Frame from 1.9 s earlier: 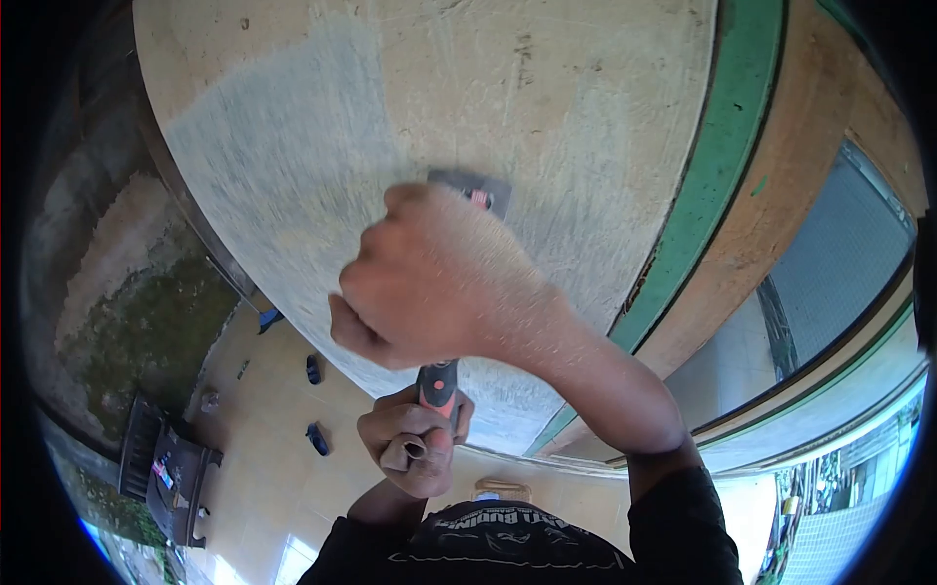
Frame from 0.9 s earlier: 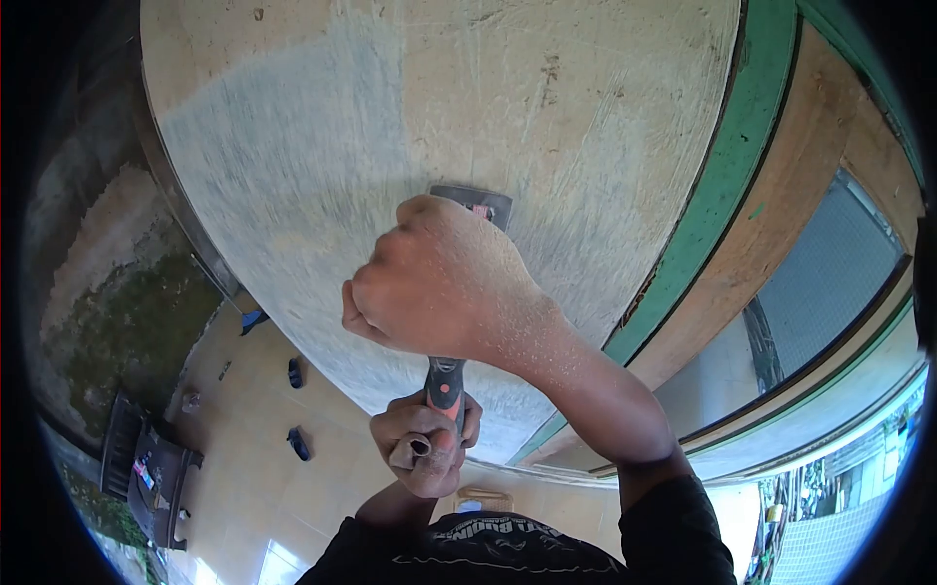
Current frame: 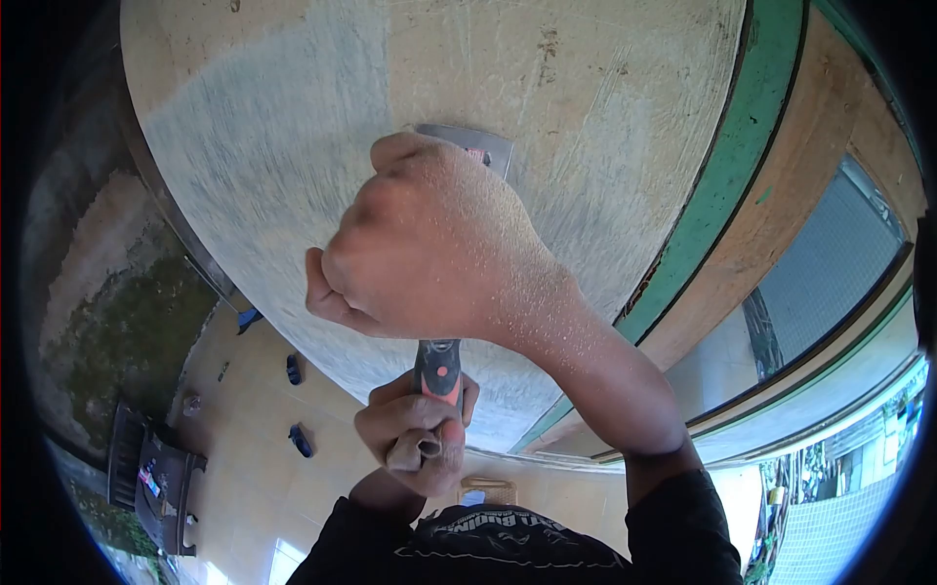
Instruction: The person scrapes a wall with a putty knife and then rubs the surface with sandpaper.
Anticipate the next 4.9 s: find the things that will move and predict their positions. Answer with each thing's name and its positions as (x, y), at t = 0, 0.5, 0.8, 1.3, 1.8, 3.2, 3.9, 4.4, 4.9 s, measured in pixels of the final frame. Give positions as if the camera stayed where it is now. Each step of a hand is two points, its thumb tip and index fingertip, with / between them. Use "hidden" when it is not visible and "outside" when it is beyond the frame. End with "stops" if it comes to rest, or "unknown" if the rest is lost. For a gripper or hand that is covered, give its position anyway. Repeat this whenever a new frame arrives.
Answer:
putty knife with black and orange handle: (439, 348) (445, 379) (467, 383) (472, 376) (470, 354) (442, 339) (446, 342) (454, 370) (476, 384)
rolled piece of sandpaper: (419, 450) (432, 456) (465, 451) (471, 443) (466, 434) (401, 441) (408, 446) (424, 460) (448, 441)
left hand: (460, 416)/(446, 427) (470, 434)/(456, 431) (499, 425)/(474, 425) (500, 410)/(479, 413) (500, 407)/(484, 401) (441, 432)/(444, 424) (454, 434)/(457, 433) (465, 443)/(463, 442) (483, 430)/(483, 429)
right hand: (343, 285)/(394, 273) (352, 309)/(406, 304) (377, 296)/(448, 316) (382, 294)/(457, 310) (368, 277)/(445, 297) (338, 226)/(418, 259) (344, 229)/(417, 269) (378, 285)/(419, 295) (402, 311)/(462, 316)

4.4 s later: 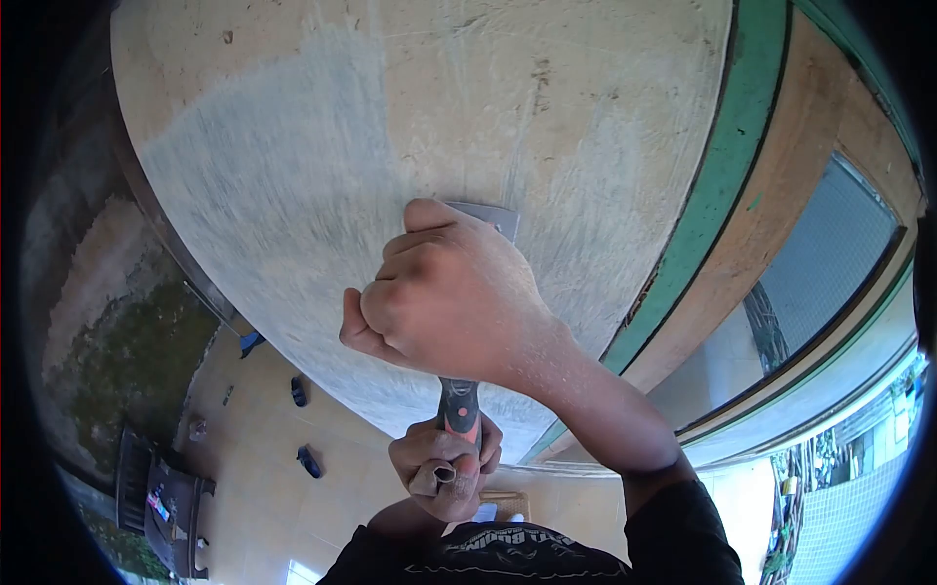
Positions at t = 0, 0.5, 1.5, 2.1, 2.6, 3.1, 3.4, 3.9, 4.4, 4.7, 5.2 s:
putty knife with black and orange handle: (460, 388) (482, 400) (380, 333) (380, 330) (375, 349) (376, 312) (367, 316) (369, 315) (361, 315) (367, 316) (343, 267)
rolled piece of sandpaper: (435, 477) (457, 457) (339, 426) (356, 429) (352, 433) (347, 417) (326, 420) (337, 431) (331, 432) (333, 429) (289, 393)
left hand: (475, 458)/(473, 457) (492, 444)/(492, 444) (372, 419)/(388, 410) (392, 411)/(372, 390) (380, 419)/(381, 412) (390, 410)/(381, 376) (354, 401)/(373, 401) (361, 420)/(368, 413) (365, 421)/(368, 403) (361, 417)/(373, 414) (324, 385)/(341, 378)
right hand: (380, 308)/(421, 315) (405, 332)/(464, 334) (306, 274)/(374, 263) (305, 268)/(346, 258) (296, 282)/(368, 275) (292, 233)/(361, 243) (296, 234)/(361, 248) (287, 232)/(337, 227) (276, 228)/(342, 237) (296, 244)/(343, 234) (269, 167)/(335, 183)

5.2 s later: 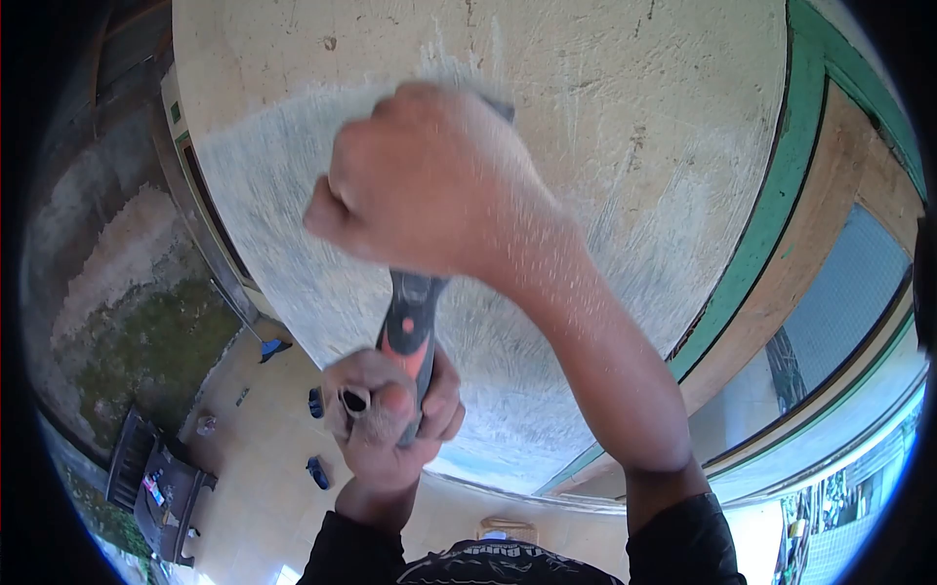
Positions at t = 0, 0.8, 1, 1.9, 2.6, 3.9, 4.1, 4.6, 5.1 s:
putty knife with black and orange handle: (417, 285) (439, 295) (434, 302) (438, 328) (428, 322) (423, 309) (426, 306) (431, 294) (427, 288)
rolled piece of sandpaper: (348, 405) (386, 413) (381, 421) (383, 434) (375, 428) (381, 407) (382, 406) (380, 387) (374, 382)
left hand: (391, 400)/(403, 395) (438, 410)/(440, 413) (432, 399)/(437, 405) (424, 431)/(429, 428) (412, 421)/(421, 414) (404, 394)/(414, 394) (415, 393)/(428, 396) (408, 373)/(418, 373) (407, 362)/(423, 371)
right hand: (344, 177)/(409, 202) (360, 217)/(412, 220) (355, 195)/(418, 209) (355, 226)/(420, 244) (350, 215)/(412, 231) (343, 211)/(409, 234) (353, 218)/(418, 238) (352, 195)/(419, 214) (350, 198)/(412, 208)

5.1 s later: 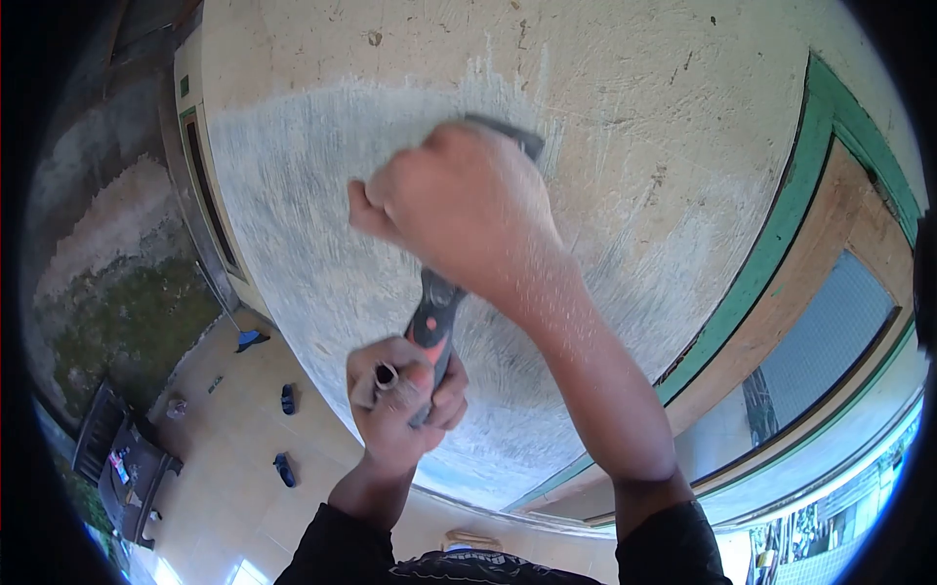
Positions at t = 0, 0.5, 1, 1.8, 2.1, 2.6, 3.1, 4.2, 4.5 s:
putty knife with black and orange handle: (439, 292) (453, 297) (453, 304) (427, 275) (439, 344) (435, 344) (437, 380) (459, 394) (448, 384)
rolled piece of sandpaper: (378, 382) (398, 394) (391, 388) (337, 364) (383, 422) (381, 421) (391, 445) (414, 463) (399, 453)
left hand: (415, 364)/(427, 374) (437, 386)/(448, 391) (428, 387)/(431, 359) (377, 365)/(390, 372) (416, 414)/(419, 391) (421, 427)/(419, 414) (421, 439)/(419, 446) (448, 450)/(448, 445) (435, 449)/(434, 435)
right hand: (369, 195)/(429, 213) (371, 178)/(431, 207) (388, 191)/(444, 207) (372, 157)/(425, 186) (373, 242)/(432, 271) (405, 260)/(418, 264) (392, 294)/(425, 309) (401, 286)/(456, 316) (416, 305)/(426, 307)

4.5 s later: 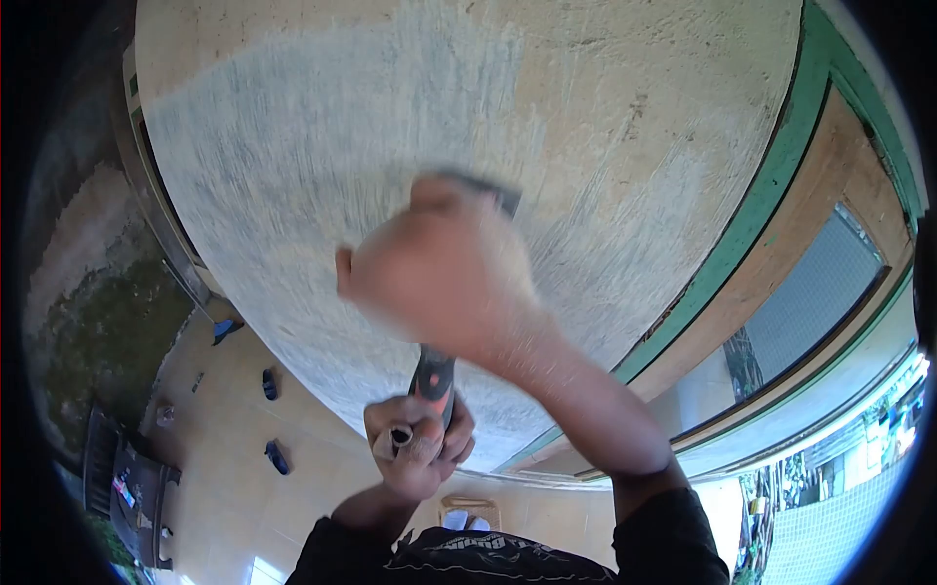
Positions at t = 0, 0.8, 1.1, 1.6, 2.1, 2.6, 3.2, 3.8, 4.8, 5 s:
putty knife with black and orange handle: (436, 358) (426, 359) (416, 352) (394, 315) (424, 349) (433, 352) (425, 320) (432, 275) (402, 259) (414, 287)
rolled piece of sandpaper: (394, 439) (384, 437) (371, 437) (334, 412) (378, 426) (383, 432) (365, 408) (358, 382) (302, 351) (332, 380)
left hand: (431, 430)/(427, 415) (414, 432)/(419, 427) (394, 429)/(402, 441) (375, 406)/(379, 402) (418, 423)/(422, 425) (415, 425)/(422, 430) (405, 408)/(413, 408) (404, 385)/(422, 388) (345, 340)/(354, 378) (368, 373)/(377, 397)
right hand: (392, 276)/(403, 277) (348, 263)/(415, 274) (319, 266)/(398, 282) (326, 217)/(376, 226) (362, 251)/(403, 259) (347, 261)/(429, 280) (349, 229)/(389, 229) (324, 143)/(408, 185) (332, 155)/(391, 172) (353, 183)/(390, 185)

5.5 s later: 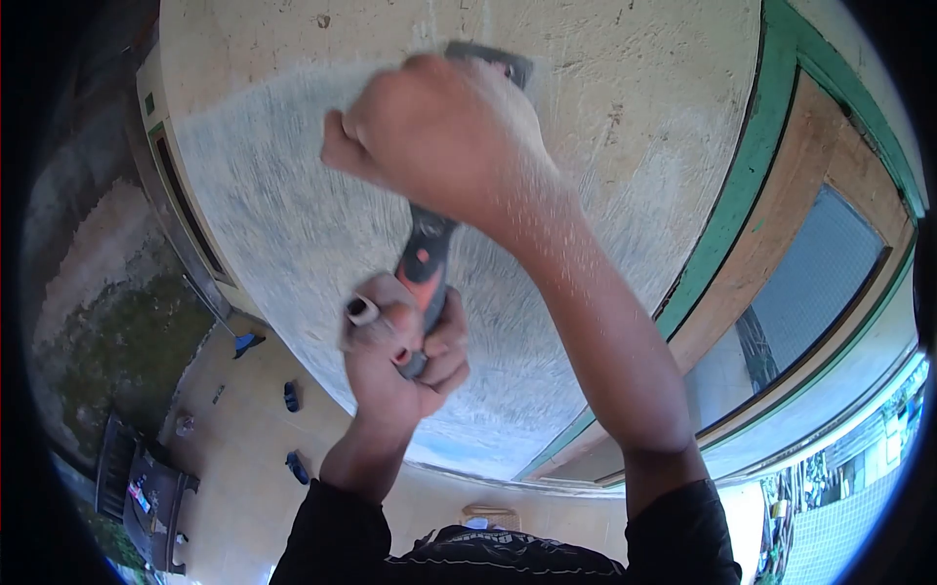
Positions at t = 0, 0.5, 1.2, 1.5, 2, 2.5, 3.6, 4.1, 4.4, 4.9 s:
putty knife with black and orange handle: (430, 227) (445, 293) (470, 331) (478, 320) (470, 323) (463, 260) (448, 300) (473, 330) (473, 340) (462, 302)
rolled piece of sandpaper: (359, 312) (386, 365) (417, 395) (422, 399) (416, 403) (396, 347) (387, 386) (416, 405) (420, 411) (394, 399)
left hand: (391, 304)/(394, 334) (419, 364)/(424, 375) (447, 397)/(454, 393) (460, 399)/(460, 399) (449, 403)/(456, 402) (433, 351)/(445, 376) (415, 384)/(428, 400) (445, 400)/(451, 409) (451, 407)/(453, 414) (431, 390)/(437, 412)
right hand: (341, 122)/(409, 149) (366, 181)/(438, 204) (400, 245)/(460, 267) (394, 224)/(465, 259) (395, 244)/(452, 246) (384, 180)/(439, 197) (365, 197)/(434, 233) (397, 237)/(465, 262) (399, 229)/(459, 248) (379, 203)/(439, 223)

